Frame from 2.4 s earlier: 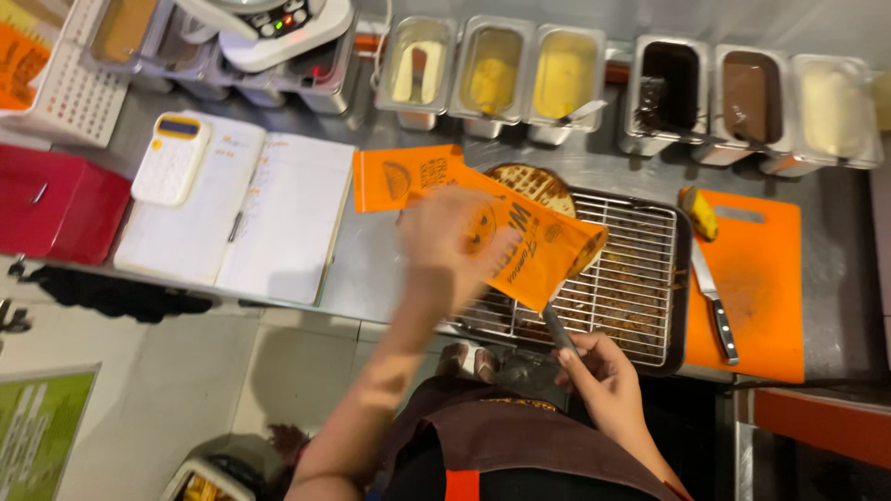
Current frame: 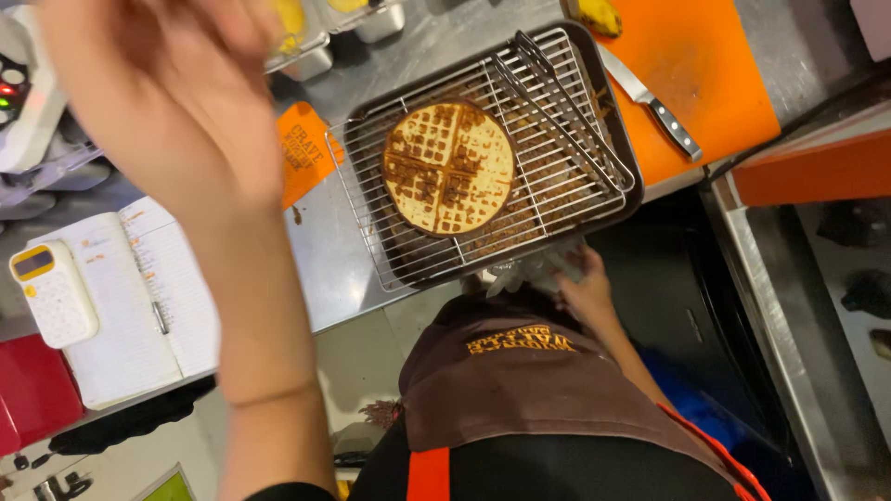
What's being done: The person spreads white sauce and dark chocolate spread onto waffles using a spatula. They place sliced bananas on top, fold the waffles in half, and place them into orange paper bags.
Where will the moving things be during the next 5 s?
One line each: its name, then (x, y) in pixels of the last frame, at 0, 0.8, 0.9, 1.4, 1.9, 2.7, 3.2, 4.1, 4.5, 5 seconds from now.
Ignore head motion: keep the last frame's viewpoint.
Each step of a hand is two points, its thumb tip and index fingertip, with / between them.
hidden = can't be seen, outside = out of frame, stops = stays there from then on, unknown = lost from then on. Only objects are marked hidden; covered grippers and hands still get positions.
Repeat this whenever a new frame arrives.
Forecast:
round waffle: (448, 167) (448, 167) (448, 167) (448, 167) (448, 167) (465, 207) (456, 202) (456, 214) (440, 202) (435, 204)
metal tongs: (560, 114) (560, 114) (560, 114) (560, 114) (560, 114) (558, 132) (563, 207) (590, 197) (575, 178) (552, 205)
left hand: outside (526, 253)/(524, 236) (551, 263)/(548, 239) (532, 290)/(538, 267) (449, 203)/(504, 177) (480, 189)/(471, 142) (459, 169)/(439, 126) (475, 188)/(482, 141) (484, 189)/(469, 139) (479, 196)/(478, 144)
right hand: (557, 272)/(573, 244) (647, 229)/(648, 214) (582, 283)/(572, 263) (569, 232)/(580, 250) (487, 286)/(497, 288) (570, 169)/(574, 134) (588, 241)/(573, 203) (619, 213)/(591, 190) (608, 197)/(577, 176) (602, 208)/(573, 194)

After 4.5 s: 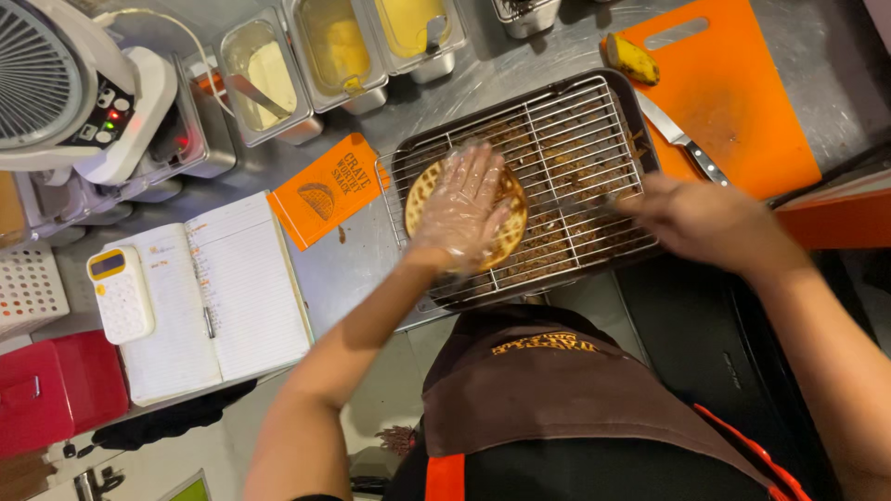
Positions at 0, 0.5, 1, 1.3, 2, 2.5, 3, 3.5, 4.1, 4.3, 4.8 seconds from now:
round waffle: (466, 213) (462, 214) (450, 214) (463, 213) (477, 240) (482, 216) (480, 206) (427, 234) (419, 232) (418, 229) (415, 223)
metal tongs: (606, 206) (579, 230) (589, 235) (587, 198) (541, 226) (558, 225) (567, 203) (601, 199) stops
clear plastic container lid: (414, 24) (414, 24) (414, 24) (414, 24) (414, 24) (414, 24) (414, 24) (414, 24) outside outside hidden
left hand: (513, 205)/(505, 153) (507, 211)/(513, 159) (483, 188)/(501, 142) (487, 197)/(472, 146) (463, 206)/(455, 165) (426, 214)/(450, 189) (446, 189)/(477, 166) (414, 263)/(419, 208) (416, 263)/(417, 231) (429, 266)/(397, 228) (364, 233)/(391, 209)
right hand: (640, 229)/(610, 204) (632, 240)/(603, 221) (633, 250)/(604, 227) (624, 220)/(596, 199) (557, 255)/(552, 228) (563, 245)/(551, 234) (569, 236)/(571, 208) (539, 116)/(525, 71) (449, 22)/outside (455, 19)/outside outside

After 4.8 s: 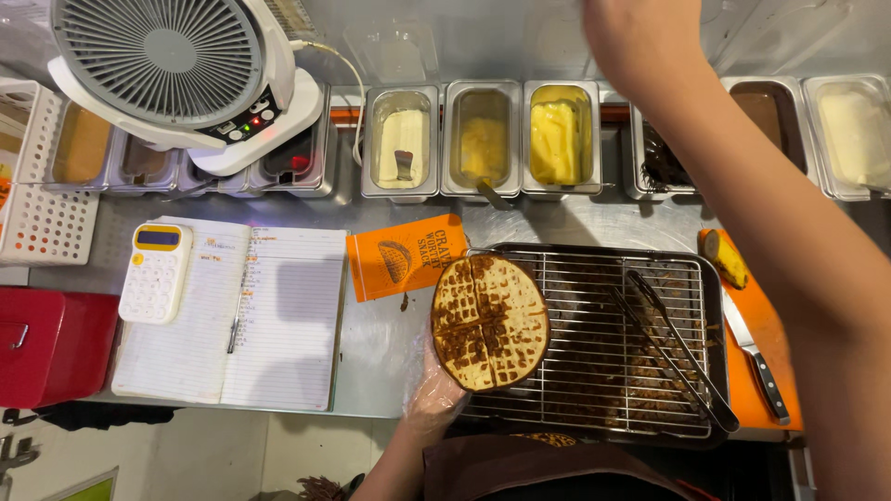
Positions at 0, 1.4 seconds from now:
round waffle: (490, 321) (507, 311)
left hand: (434, 315)/(464, 298) (484, 321)/(474, 263)
right hand: (599, 10)/(601, 15) (660, 169)/(646, 172)

